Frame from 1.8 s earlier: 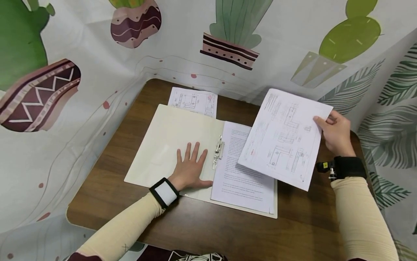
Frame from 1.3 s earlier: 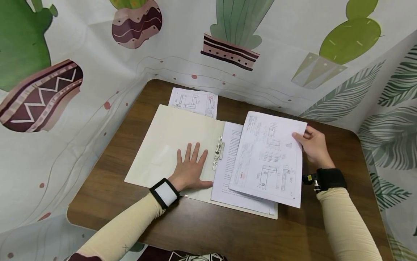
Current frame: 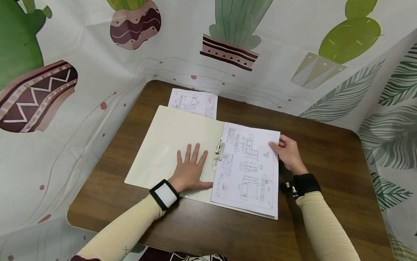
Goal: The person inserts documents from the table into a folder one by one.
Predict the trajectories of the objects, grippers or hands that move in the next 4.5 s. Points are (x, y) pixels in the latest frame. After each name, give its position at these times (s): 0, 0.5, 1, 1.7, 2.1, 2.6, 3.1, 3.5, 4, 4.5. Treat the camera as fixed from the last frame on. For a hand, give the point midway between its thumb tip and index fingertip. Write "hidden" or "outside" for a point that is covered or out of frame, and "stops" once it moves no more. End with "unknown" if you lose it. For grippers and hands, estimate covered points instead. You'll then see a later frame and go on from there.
white technical drawing sheet: (248, 167) (246, 168) (246, 169) (249, 169) (262, 173) stops
right hand: (267, 140) (265, 140) (269, 139) (235, 164) (220, 177) (218, 179) stops

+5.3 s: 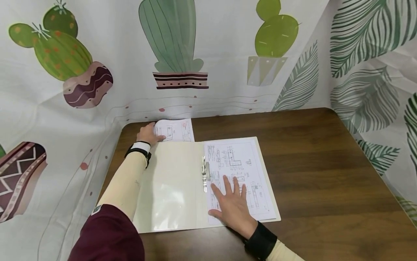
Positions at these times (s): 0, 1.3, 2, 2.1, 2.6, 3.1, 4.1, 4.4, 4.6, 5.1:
white technical drawing sheet with red corner stamp: (173, 131) (171, 123) (182, 101) (186, 100) (198, 136) (201, 157) (211, 170) (212, 173) (213, 175) (221, 174)
left hand: (157, 129) (154, 117) (159, 86) (161, 86) (171, 106) (176, 127) (186, 139) (188, 143) (189, 144) (186, 141)

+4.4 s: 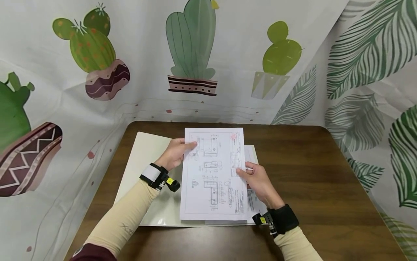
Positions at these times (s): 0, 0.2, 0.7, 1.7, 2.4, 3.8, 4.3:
white technical drawing sheet with red corner stamp: (214, 173) (214, 175) (222, 174) (240, 176) (237, 178) (232, 181) (232, 181)
left hand: (194, 143) (195, 144) (192, 141) (195, 182) (196, 183) (193, 180) (194, 181)
right hand: (233, 168) (233, 169) (239, 168) (256, 169) (253, 171) (248, 174) (247, 174)

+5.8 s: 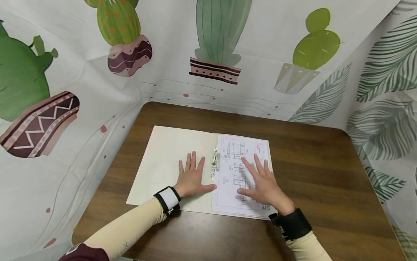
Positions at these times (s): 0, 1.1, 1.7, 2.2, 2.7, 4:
right hand: (238, 173) (231, 180) unknown

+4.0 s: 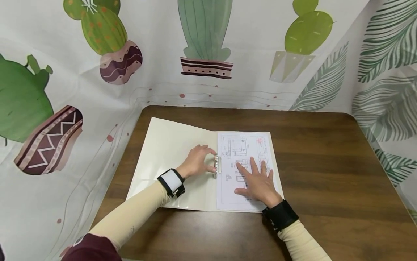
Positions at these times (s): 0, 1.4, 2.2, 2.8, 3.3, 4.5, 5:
cream folder with metal clip: (209, 168) (209, 168) (209, 168) (209, 168) (208, 168) (234, 164) (248, 168)
left hand: (214, 163) (211, 163) (211, 163) (157, 137) (144, 149) (228, 139) (245, 157)

